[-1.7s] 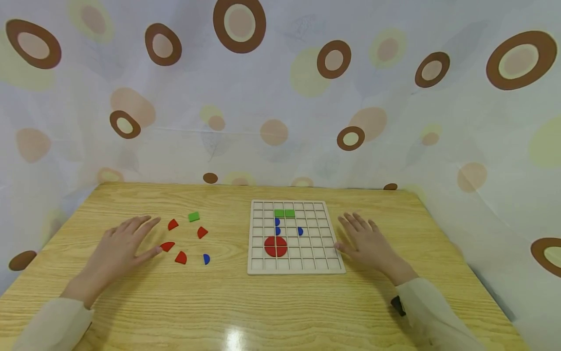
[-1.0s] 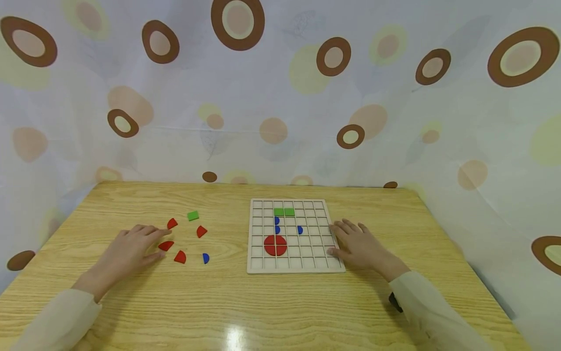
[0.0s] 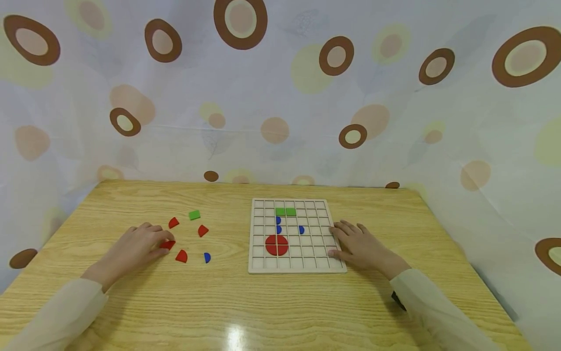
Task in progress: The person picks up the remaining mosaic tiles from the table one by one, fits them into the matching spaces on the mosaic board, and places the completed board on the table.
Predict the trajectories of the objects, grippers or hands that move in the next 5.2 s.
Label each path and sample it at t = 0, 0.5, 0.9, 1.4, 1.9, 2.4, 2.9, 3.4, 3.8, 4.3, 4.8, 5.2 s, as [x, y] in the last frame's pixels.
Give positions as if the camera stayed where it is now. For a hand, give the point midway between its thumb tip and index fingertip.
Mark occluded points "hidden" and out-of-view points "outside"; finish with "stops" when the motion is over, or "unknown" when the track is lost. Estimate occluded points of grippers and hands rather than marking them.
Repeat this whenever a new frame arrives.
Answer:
red quarter-circle tile: [167, 245] [167, 244] [168, 244] [170, 242] [179, 237] [197, 236] [221, 236] [243, 235] [260, 240] [284, 239] [303, 235] [305, 237]
left hand: [183, 245] [182, 245] [184, 245] [185, 244] [193, 239] [210, 237] [232, 238] [255, 236] [271, 239] [294, 239] [312, 236] [315, 238]

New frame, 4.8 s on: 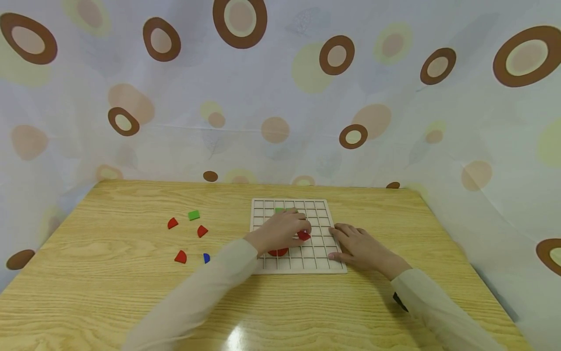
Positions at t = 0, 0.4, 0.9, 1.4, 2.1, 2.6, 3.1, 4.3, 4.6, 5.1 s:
left hand: [312, 236] [315, 239] [314, 240] [314, 241] [312, 241] [312, 241] [312, 242] [305, 239] [297, 236] [264, 227]

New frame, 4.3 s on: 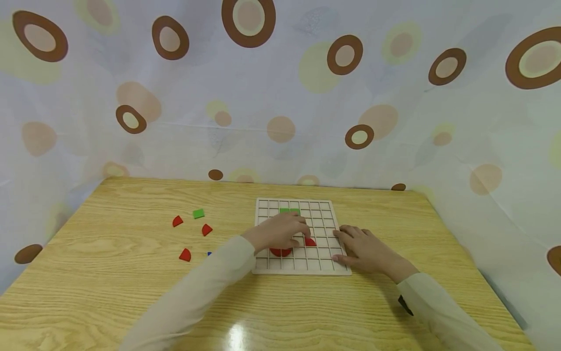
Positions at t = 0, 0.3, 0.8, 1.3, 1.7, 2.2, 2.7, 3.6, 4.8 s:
red quarter-circle tile: [207, 229] [207, 229] [207, 229] [207, 229] [207, 229] [207, 229] [206, 230] [206, 230] [226, 228]
left hand: [310, 239] [302, 236] [269, 227] [232, 224] [217, 226] [215, 230] [215, 231] [217, 232] [236, 230]

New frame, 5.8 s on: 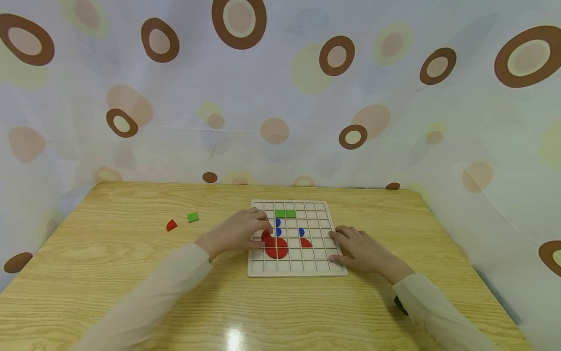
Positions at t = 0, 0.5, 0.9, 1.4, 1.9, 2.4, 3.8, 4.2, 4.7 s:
red quarter-circle tile: [266, 236] [284, 238] [293, 239] [296, 241] stops
left hand: [275, 237] [293, 239] [300, 240] stops

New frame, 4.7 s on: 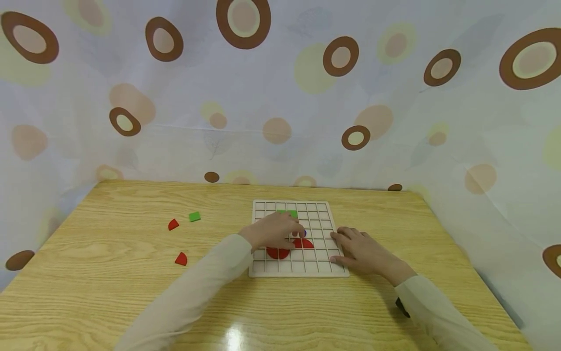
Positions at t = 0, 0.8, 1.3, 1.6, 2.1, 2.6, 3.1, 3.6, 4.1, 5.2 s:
left hand: [305, 240] [281, 236] [257, 235] [241, 237] [220, 240] [204, 244] [198, 254] stops

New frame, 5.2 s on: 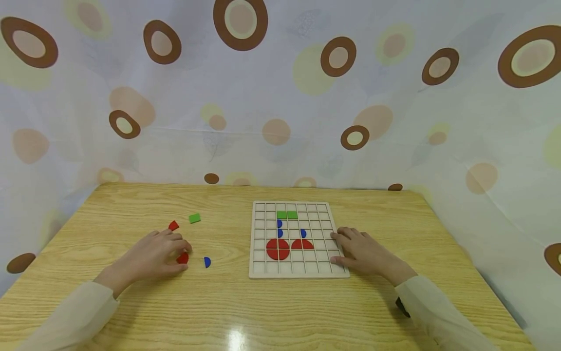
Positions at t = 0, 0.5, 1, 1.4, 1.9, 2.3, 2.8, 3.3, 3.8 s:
red quarter-circle tile: [183, 258] [184, 257] [187, 254] [193, 248] [213, 246] [234, 248] [265, 250] [292, 250] [308, 251]
left hand: [199, 258] [198, 256] [200, 253] [206, 247] [226, 247] [246, 247] [276, 249] [303, 250] [317, 251]

